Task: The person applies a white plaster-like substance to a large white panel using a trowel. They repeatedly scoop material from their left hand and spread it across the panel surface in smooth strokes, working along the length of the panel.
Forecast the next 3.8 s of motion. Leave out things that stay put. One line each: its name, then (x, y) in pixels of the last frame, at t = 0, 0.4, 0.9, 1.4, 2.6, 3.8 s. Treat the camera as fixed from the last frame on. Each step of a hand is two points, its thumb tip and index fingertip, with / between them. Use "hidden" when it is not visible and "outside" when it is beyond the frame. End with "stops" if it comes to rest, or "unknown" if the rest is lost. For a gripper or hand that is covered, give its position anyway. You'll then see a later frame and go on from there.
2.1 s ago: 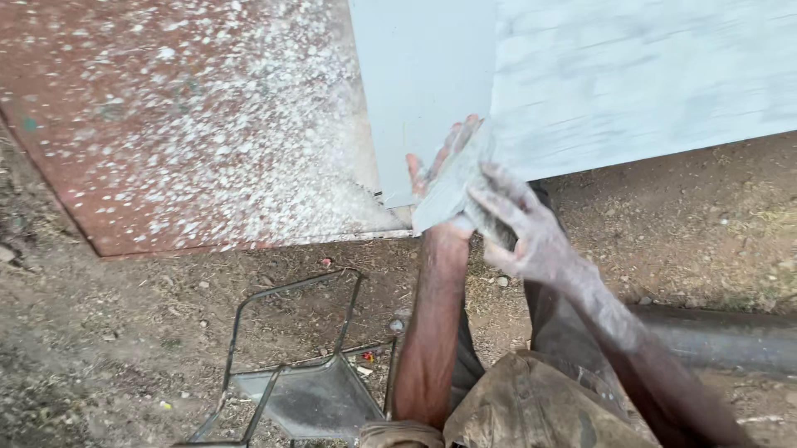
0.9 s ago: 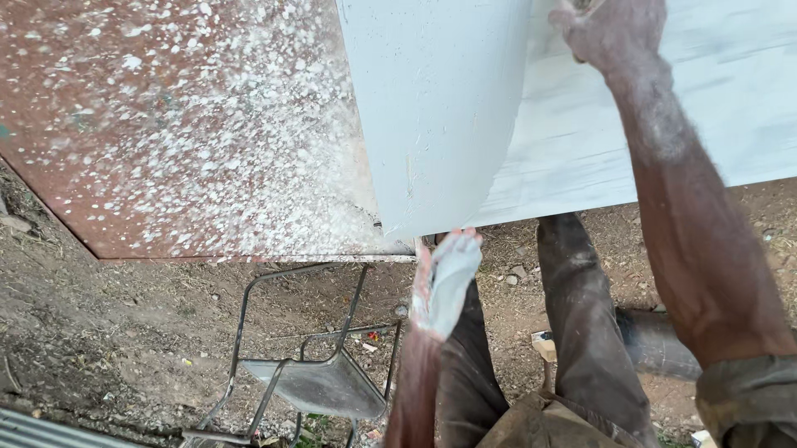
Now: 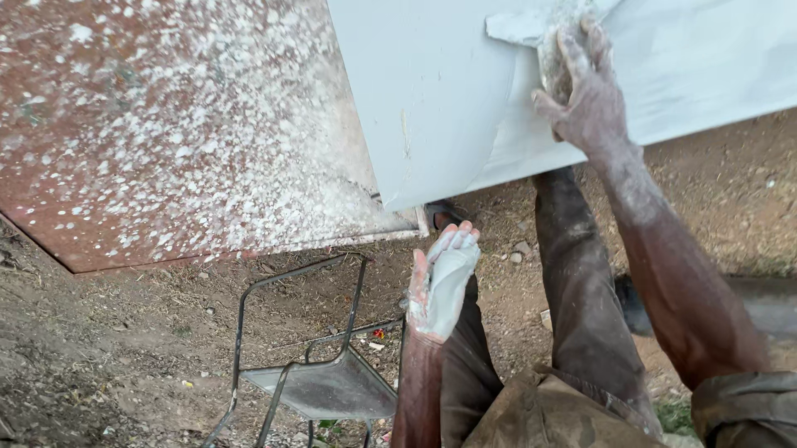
wide plaster-coated trowel: (555, 42) (490, 178) (511, 231) (646, 176) outside (480, 265)
left hand: (412, 252)/(454, 228) (355, 287)/(398, 258) (406, 246)/(451, 192) (523, 144)/(558, 141) (502, 245)/(520, 226) (404, 205)/(461, 162)
right hand: (531, 94)/(566, 29) (453, 203)/(495, 171) (510, 265)/(516, 211) (697, 200)/(615, 177) (603, 13)/outside (495, 312)/(486, 260)

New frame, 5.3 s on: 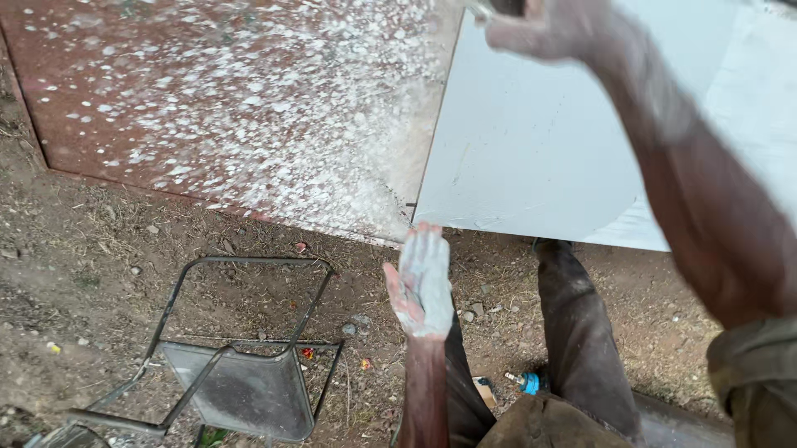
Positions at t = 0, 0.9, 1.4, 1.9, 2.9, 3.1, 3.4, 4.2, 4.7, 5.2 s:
wide plaster-coated trowel: (496, 6) (519, 32) (507, 35) (510, 120) (514, 282) (559, 290) (514, 282) (724, 229) (681, 138) (684, 150)
left hand: (381, 266)/(413, 229) (405, 293)/(446, 274) (404, 307)/(443, 290) (395, 306)/(434, 290) (416, 249)/(449, 230) (449, 230)/(503, 210) (431, 229)/(476, 188) (580, 234)/(613, 220) (521, 300)/(541, 297) (524, 296)/(545, 294)
right hand: (495, 46)/outside (509, 48)/(532, 28) (492, 25)/(510, 25) unknown

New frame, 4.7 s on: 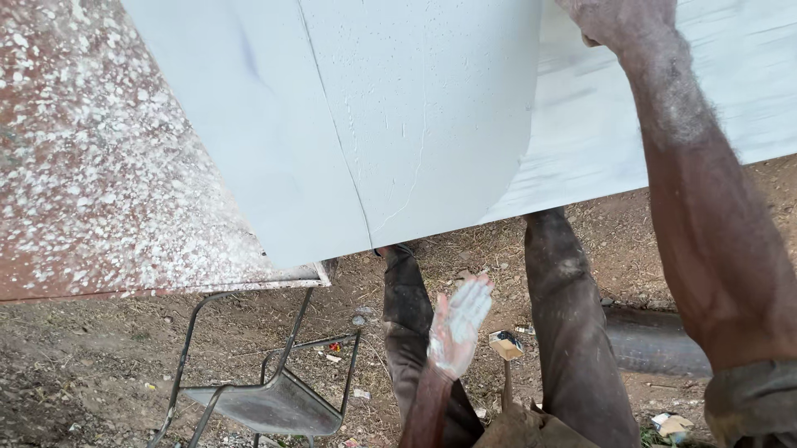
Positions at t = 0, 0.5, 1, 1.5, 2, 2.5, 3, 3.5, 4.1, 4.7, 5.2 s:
wide plaster-coated trowel: (589, 37) (594, 53) (527, 192) (454, 282) (462, 271) (373, 58) (389, 80) (404, 101) (451, 279) (498, 286) (650, 253)
left hand: (439, 296)/(475, 278) (441, 291)/(477, 274) (403, 304)/(431, 286) (408, 233)/(454, 235) (311, 259)/(362, 213) (353, 320)/(386, 293) (363, 327)/(394, 303) (356, 326)/(388, 301) (333, 288)/(361, 253) (373, 238)/(422, 164) (423, 236)/(508, 164)
right hand: (568, 1)/outside (569, 36)/(592, 3) (501, 221)/(539, 182) (456, 322)/(466, 276) (462, 299)/(459, 251) (334, 7)/(364, 32) unknown

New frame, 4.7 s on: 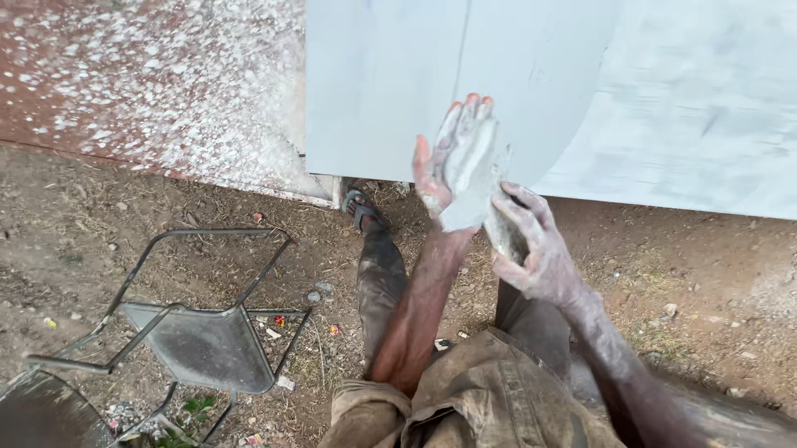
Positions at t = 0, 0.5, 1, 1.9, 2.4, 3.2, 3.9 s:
wide plaster-coated trowel: (491, 205) (596, 185) (545, 211) (595, 133) (620, 94) (503, 220) (509, 234)
left hand: (418, 139)/(464, 104) (451, 152)/(518, 123) (470, 115)/(564, 108) (484, 249)/(502, 246) (484, 242)/(504, 239) (416, 247)/(435, 243) (434, 175)/(480, 154)
right hand: (497, 256)/(498, 196) (627, 215)/(585, 174) (550, 247)/(540, 217) unknown

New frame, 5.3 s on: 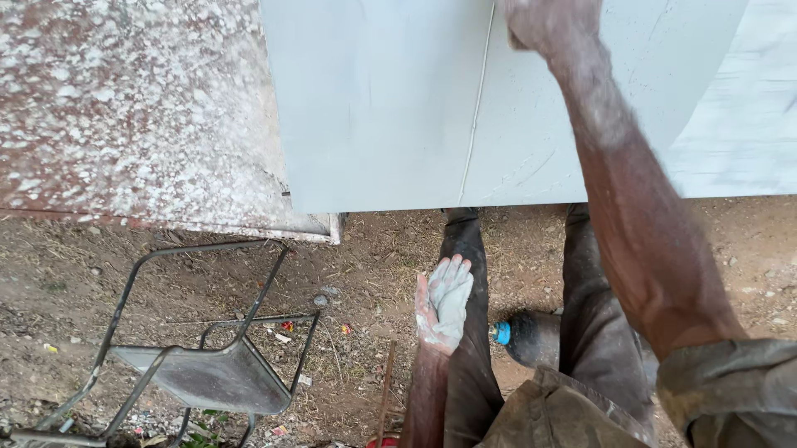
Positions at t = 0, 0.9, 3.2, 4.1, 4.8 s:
wide plaster-coated trowel: hidden (649, 247) (708, 61) (588, 236) (703, 163)
left hand: (417, 279)/(448, 258) (484, 193)/(543, 181) (558, 260)/(567, 251) (499, 238)/(516, 235) (544, 138)/(613, 92)

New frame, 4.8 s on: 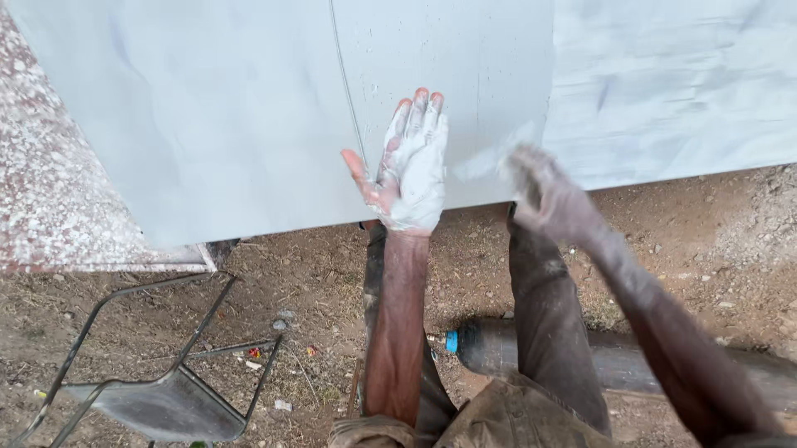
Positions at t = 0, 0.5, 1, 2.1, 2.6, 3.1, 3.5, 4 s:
wide plaster-coated trowel: (513, 167) outside hidden (410, 50) (372, 37) (398, 142) (412, 201) (492, 245)
left hand: (350, 161)/(412, 114) (378, 252)/(414, 228) (290, 267)/(324, 224) (331, 245)/(378, 221) (338, 280)/(377, 260) (338, 282)/(378, 262) (323, 306)/(362, 284) (377, 216)/(432, 208)
right hand: (517, 198)/(513, 147) (557, 23)/outside (193, 23)/outside (412, 89)/(425, 41) (354, 15)/(367, 42) unknown

